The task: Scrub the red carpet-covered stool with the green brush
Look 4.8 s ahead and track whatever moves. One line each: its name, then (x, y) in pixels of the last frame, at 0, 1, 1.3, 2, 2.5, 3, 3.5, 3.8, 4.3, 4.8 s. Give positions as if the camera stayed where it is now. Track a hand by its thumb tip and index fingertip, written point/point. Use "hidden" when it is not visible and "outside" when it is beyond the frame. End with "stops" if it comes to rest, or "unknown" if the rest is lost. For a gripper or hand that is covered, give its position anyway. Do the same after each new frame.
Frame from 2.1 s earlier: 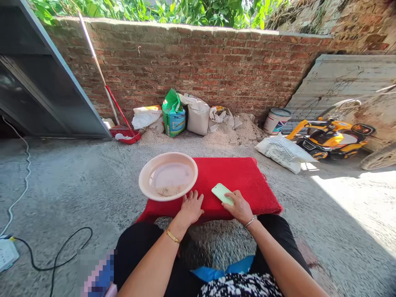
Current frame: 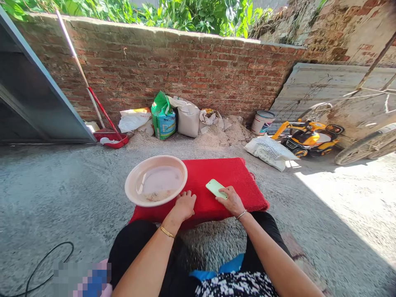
light green scrub brush: (217, 189) (242, 187) (242, 187) (237, 187) (230, 185) (197, 197) (233, 191) (199, 209) (211, 209) (249, 207)
left hand: (192, 213)/(194, 200) (193, 212)/(194, 200) (193, 213)/(194, 200) (193, 213)/(194, 201) (192, 214)/(194, 202) (186, 219)/(190, 205) (185, 219)/(188, 206) (185, 217)/(188, 205) stops
right hand: (217, 197)/(218, 191) (239, 192)/(243, 189) (241, 193)/(244, 190) (235, 192)/(238, 190) (228, 192)/(232, 189) (198, 206)/(199, 200) (230, 197)/(234, 195) (201, 220)/(202, 214) (212, 220)/(213, 214) (248, 215)/(251, 212)

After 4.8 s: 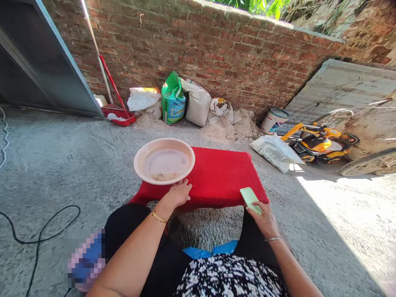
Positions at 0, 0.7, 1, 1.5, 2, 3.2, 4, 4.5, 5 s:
light green scrub brush: (251, 200) (254, 203) (234, 197) (209, 186) (195, 184) (237, 179) (248, 181) (254, 183) (255, 183)
left hand: (188, 198)/(191, 189) (187, 197)/(191, 188) (180, 203)/(183, 192) (175, 207)/(179, 196) (174, 208)/(178, 197) (205, 188)/(203, 179) (203, 189)/(202, 179) (204, 190)/(202, 180) (207, 190)/(204, 180)
right hand: (248, 207)/(251, 204) (251, 211)/(255, 210) (233, 205)/(235, 201) (209, 195)/(211, 189) (199, 191)/(197, 185) (236, 187)/(238, 182) (247, 187)/(248, 182) (253, 188)/(255, 184) (253, 188)/(255, 184)

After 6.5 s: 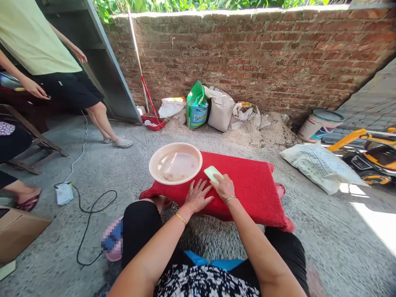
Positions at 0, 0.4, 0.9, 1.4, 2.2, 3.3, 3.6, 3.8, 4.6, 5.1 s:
light green scrub brush: (214, 175) (256, 182) (216, 167) (266, 175) (261, 167) (276, 168) (226, 164) (208, 166) (250, 176) (220, 179)
left hand: (213, 197)/(212, 186) (213, 196)/(212, 186) (213, 198)/(212, 187) (213, 196)/(211, 185) (209, 190)/(211, 180) (210, 189)/(212, 180) (209, 190)/(209, 183) (208, 189)/(208, 184) (205, 186)/(208, 185) (200, 186)/(203, 186)
right hand: (214, 181)/(216, 174) (253, 188)/(257, 182) (214, 170)/(217, 165) (261, 175)/(267, 175) (257, 170)/(262, 168) (271, 169)/(278, 170) (224, 169)/(227, 164) (205, 171)/(209, 166) (246, 180)/(252, 177) (217, 185)/(222, 180)

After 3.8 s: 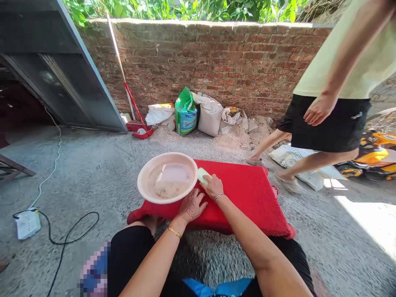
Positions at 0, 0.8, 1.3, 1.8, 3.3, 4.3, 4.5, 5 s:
light green scrub brush: (204, 176) (248, 183) (218, 189) (200, 198) (207, 198) (234, 198) (217, 206) (243, 212)
left hand: (206, 202)/(205, 197) (203, 199)/(205, 198) (198, 201)/(200, 200) (193, 199)/(192, 191) (203, 228)/(205, 229) (198, 208)/(197, 199) (198, 208)/(198, 200) (194, 205)/(195, 198)
right hand: (201, 182)/(204, 176) (244, 188)/(249, 184) (216, 197)/(219, 190) (197, 208)/(202, 196) (207, 205)/(208, 198) (232, 207)/(236, 200) (217, 217)/(219, 208) (241, 221)/(244, 214)

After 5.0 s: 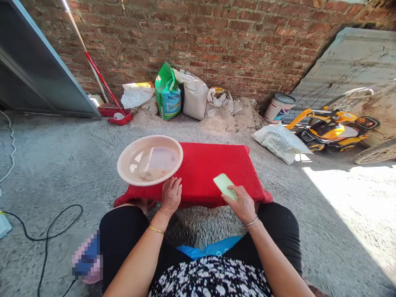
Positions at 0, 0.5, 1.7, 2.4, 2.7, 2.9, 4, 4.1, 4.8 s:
light green scrub brush: (226, 186) (237, 197) (198, 144) (191, 150) (207, 150) (235, 153) (228, 155) (212, 153) (199, 159)
right hand: (224, 194)/(227, 188) (236, 208)/(239, 201) (196, 150)/(200, 146) (188, 155)/(192, 151) (206, 157)/(209, 152) (232, 157)/(237, 155) (226, 160)/(229, 158) (210, 158)/(214, 155) unknown

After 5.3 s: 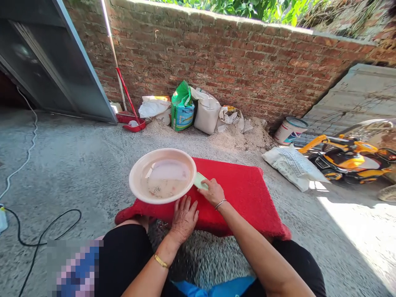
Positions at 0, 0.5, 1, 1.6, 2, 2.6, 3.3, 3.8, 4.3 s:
light green scrub brush: (201, 181) (263, 191) (215, 189) (220, 204) (261, 210) (236, 244) (171, 216) (206, 222) (224, 225)
left hand: (196, 210)/(197, 202) (196, 210)/(197, 202) (196, 210)/(197, 202) (196, 210)/(197, 202) (197, 210)/(197, 202) (235, 266)/(235, 234) (173, 226)/(167, 212) (208, 232)/(201, 216) (225, 233)/(217, 216)
right hand: (201, 189)/(204, 182) (256, 193)/(261, 192) (216, 198)/(218, 192) (221, 214)/(223, 206) (258, 218)/(261, 213) (241, 258)/(241, 247) (277, 208)/(277, 205) (269, 210)/(271, 206) (269, 210)/(271, 206)

